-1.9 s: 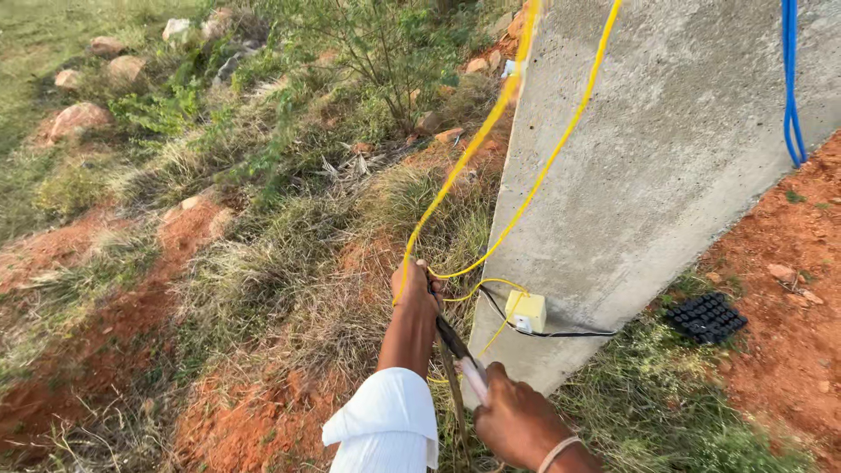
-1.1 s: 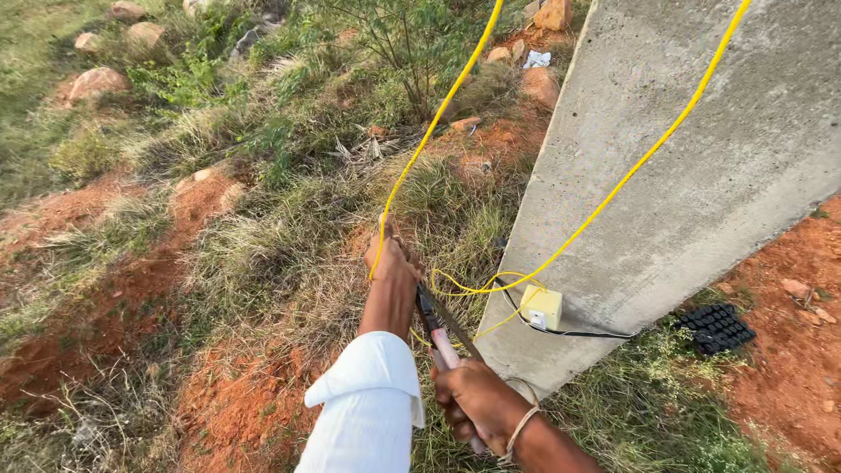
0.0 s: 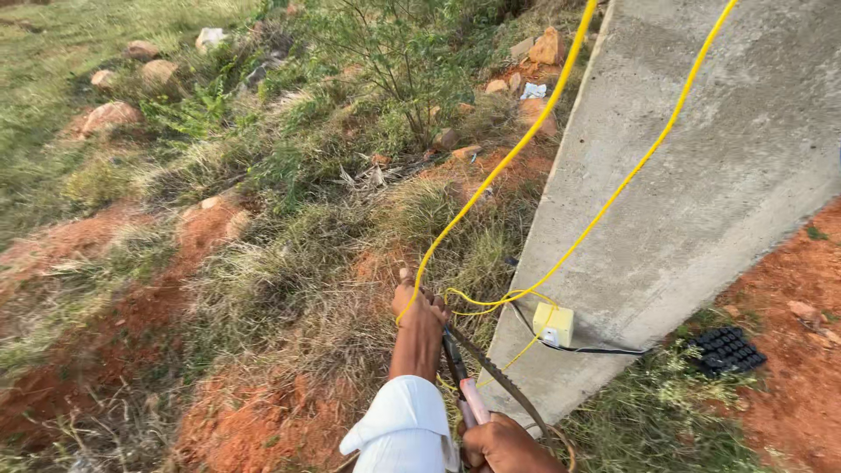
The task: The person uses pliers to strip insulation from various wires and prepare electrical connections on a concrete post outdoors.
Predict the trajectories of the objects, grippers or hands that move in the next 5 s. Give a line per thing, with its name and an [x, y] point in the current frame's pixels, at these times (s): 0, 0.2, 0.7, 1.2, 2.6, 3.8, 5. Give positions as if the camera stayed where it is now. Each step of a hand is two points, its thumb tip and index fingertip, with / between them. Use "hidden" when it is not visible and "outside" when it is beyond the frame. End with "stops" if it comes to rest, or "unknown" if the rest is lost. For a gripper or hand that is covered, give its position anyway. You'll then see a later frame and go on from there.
pliers with pink handles: [464, 382] [468, 383] [484, 380] [525, 365] [545, 400] [568, 416] [541, 392]
brown sheathed cable with blue inner wire: [465, 342] [467, 339] [453, 337] [472, 349] [469, 364] [487, 371] [471, 347]
left hand: [401, 270]/[418, 294] [409, 276]/[422, 290] [397, 243]/[426, 272] [467, 325]/[475, 331] [475, 372]/[483, 366] [485, 383]/[493, 398] [460, 313]/[477, 333]
right hand: [476, 465]/[482, 461] [475, 462]/[482, 458] [505, 455]/[492, 436] [561, 433]/[511, 407] [602, 461]/[576, 371] [612, 460]/[596, 384] [551, 430]/[560, 367]

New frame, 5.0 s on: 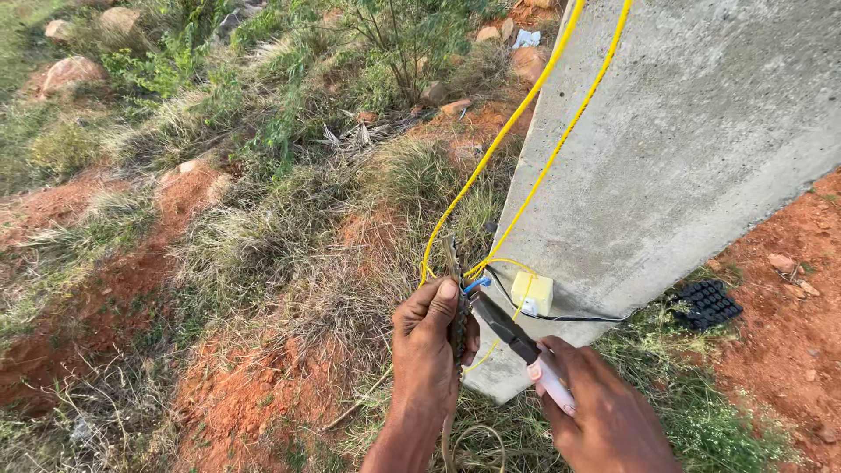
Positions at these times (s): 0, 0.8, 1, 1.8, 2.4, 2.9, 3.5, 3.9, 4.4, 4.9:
pliers with pink handles: [531, 357] [538, 358] [542, 358] [541, 371] [525, 371] [525, 372] [495, 345] [472, 312] [434, 305] [437, 336]
brown sheathed cable with blue inner wire: [460, 315] [471, 319] [473, 316] [479, 310] [470, 304] [473, 305] [437, 288] [425, 259] [416, 262] [438, 292]
left hand: [448, 282]/[466, 301] [462, 289]/[479, 298] [467, 290]/[481, 300] [488, 282]/[522, 288] [476, 276]/[506, 298] [472, 270]/[494, 294] [432, 206]/[450, 230] [409, 176]/[427, 188] [379, 195]/[385, 202] [379, 232]/[387, 234]
right hand: [540, 394]/[550, 333] [560, 401]/[559, 344] [566, 398]/[561, 344] [541, 418]/[531, 395] [533, 423]/[508, 408] [558, 397]/[494, 405] [495, 404]/[487, 382] [476, 365]/[471, 348] [435, 367]/[440, 358] [442, 404]/[448, 392]

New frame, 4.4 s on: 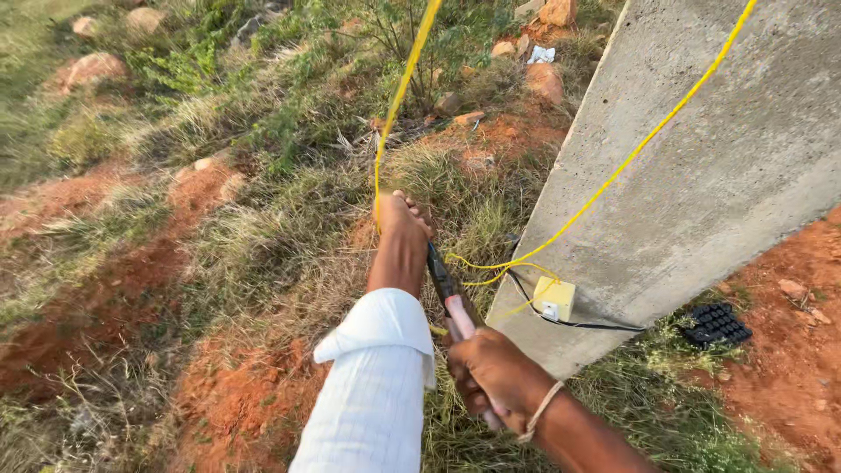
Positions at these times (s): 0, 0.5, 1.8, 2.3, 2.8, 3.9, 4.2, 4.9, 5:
pliers with pink handles: [452, 304] [452, 335] [494, 385] [417, 271] [420, 315] [409, 282] [377, 277] [421, 345] [421, 355]
brown sheathed cable with blue inner wire: [431, 263] [450, 295] [440, 316] [392, 215] [389, 243] [381, 222] [355, 209] [363, 236] [363, 240]
left hand: [398, 194]/[405, 201] [395, 231]/[403, 234] [419, 231]/[439, 241] [340, 139]/[352, 145] [332, 180]/[346, 187] [322, 138]/[338, 151] [287, 139]/[303, 148] [287, 156]/[304, 165] [296, 158]/[312, 168]
right hand: [450, 365]/[456, 357] [455, 403]/[462, 392] [495, 440]/[478, 407] [415, 328]/[411, 315] [421, 385]/[418, 377] [417, 341]/[415, 335] [380, 349]/[390, 345] [421, 414]/[414, 391] [422, 416]/[413, 390]

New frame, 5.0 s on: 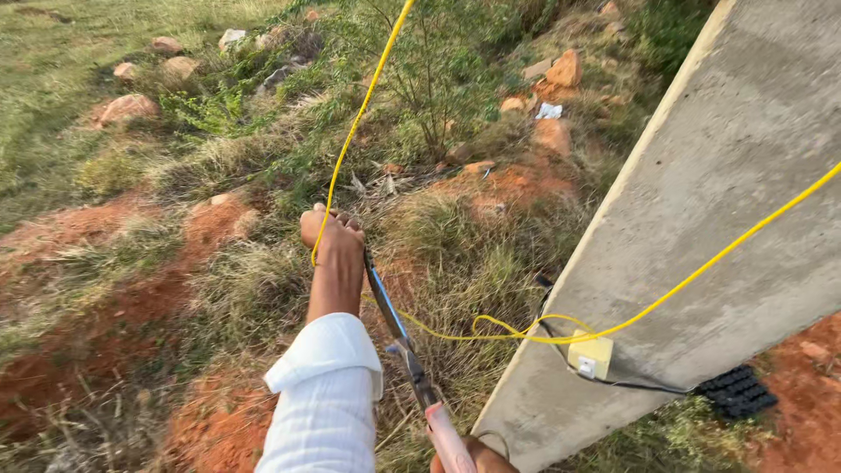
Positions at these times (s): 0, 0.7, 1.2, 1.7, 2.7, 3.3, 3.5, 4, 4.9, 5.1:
pliers with pink handles: [432, 407] [480, 345] [457, 414] [398, 333] [526, 380] [559, 391] [501, 393] [492, 394] [564, 297] [581, 270]
brown sheathed cable with blue inner wire: [374, 284] [442, 323] [381, 298] [370, 254] [423, 248] [476, 299] [454, 268] [432, 256] [489, 283] [493, 304]
left hand: [312, 203]/[328, 213] [396, 258]/[417, 246] [335, 210]/[353, 223] [309, 178]/[323, 189] [373, 153]/[391, 178] [445, 212]/[460, 227] [417, 163]/[431, 175] [382, 174]/[395, 183] [464, 253]/[483, 255] [496, 316]/[513, 313]
right hand: outside/[425, 446] [513, 437]/[476, 393] [481, 471]/[452, 426] [400, 419]/[408, 415] [530, 446]/[511, 407] outside/[534, 423] [503, 468]/[482, 417] [478, 458]/[470, 422] [590, 389]/[555, 346] [601, 374]/[557, 310]

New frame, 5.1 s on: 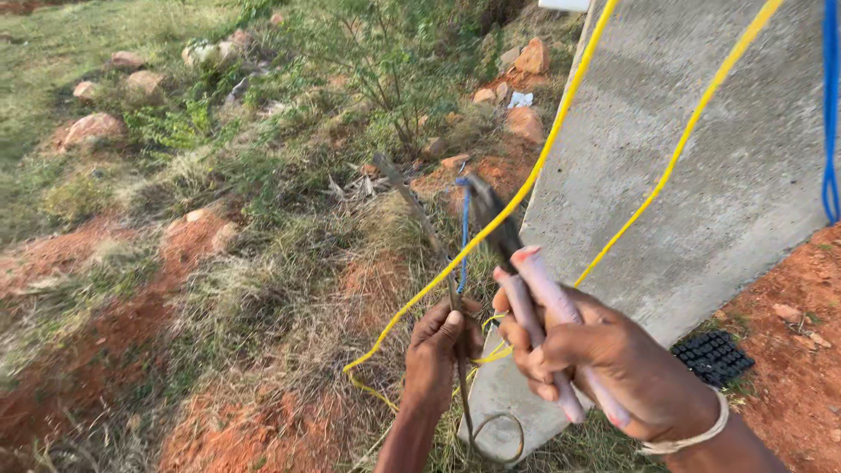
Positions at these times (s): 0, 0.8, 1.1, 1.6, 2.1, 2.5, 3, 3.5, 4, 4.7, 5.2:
pliers with pink handles: [518, 264] [536, 441] [544, 446] [515, 372] [516, 378] [520, 392] [530, 396] [533, 367] [516, 392] [520, 368] [517, 379]
brown sheathed cable with blue inner wire: [455, 300] [403, 318] [392, 312] [430, 324] [436, 329] [441, 333] [453, 331] [460, 349] [451, 329] [454, 312] [450, 314]
left hand: [457, 311]/[474, 306] [405, 334]/[423, 325] [393, 330]/[411, 322] [434, 340]/[447, 333] [442, 346]/[456, 336] [444, 350]/[460, 342] [440, 328]/[456, 361] [455, 339]/[448, 384] [441, 323]/[456, 340] [443, 307]/[459, 316] [441, 314]/[459, 323]
right hand: [532, 360]/[501, 303] [560, 462]/[545, 406] [554, 455]/[547, 427] [548, 422]/[536, 335] [553, 435]/[541, 345] [551, 440]/[545, 368] [551, 436]/[543, 370] [562, 373]/[549, 338] [511, 428]/[509, 421] [544, 415]/[545, 345] [536, 415]/[535, 363]

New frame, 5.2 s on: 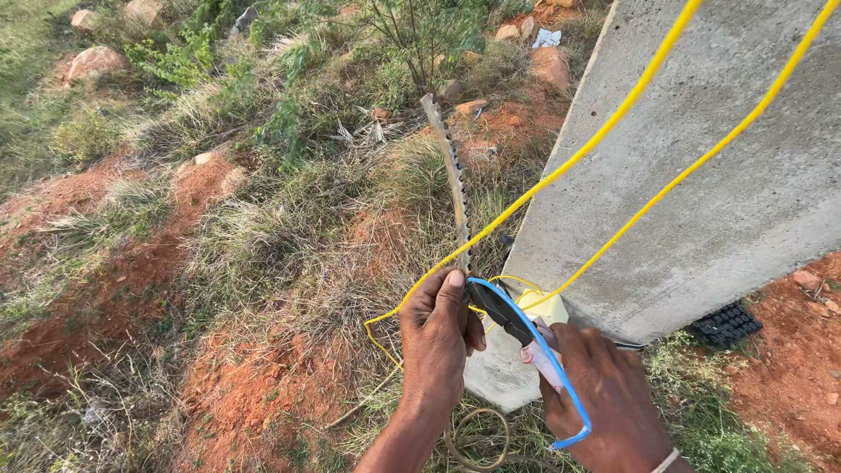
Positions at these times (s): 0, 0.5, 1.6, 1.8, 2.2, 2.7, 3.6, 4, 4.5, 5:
pliers with pink handles: [531, 342] [555, 293] [545, 339] [543, 341] [539, 348] [541, 350] [544, 369] [552, 377] [572, 437] [569, 410]
brown sheathed cable with blue inner wire: [464, 275] [480, 287] [473, 268] [468, 267] [465, 271] [468, 280] [491, 297] [448, 271] [435, 242] [427, 241]
left hand: [454, 274]/[473, 284] [468, 274]/[483, 294] [461, 252]/[486, 273] [460, 254]/[480, 276] [457, 262]/[473, 277] [465, 266]/[473, 289] [481, 276]/[504, 307] [441, 248]/[460, 271] [427, 219]/[447, 243] [419, 216]/[436, 234]
right hand: [549, 379]/[552, 326] [610, 310]/[585, 258] [553, 374]/[553, 320] [559, 374]/[562, 325] [553, 384]/[563, 340] [554, 377]/[558, 344] [546, 407]/[538, 405] [562, 425]/[543, 408] [568, 441]/[548, 448] [580, 402]/[559, 428]

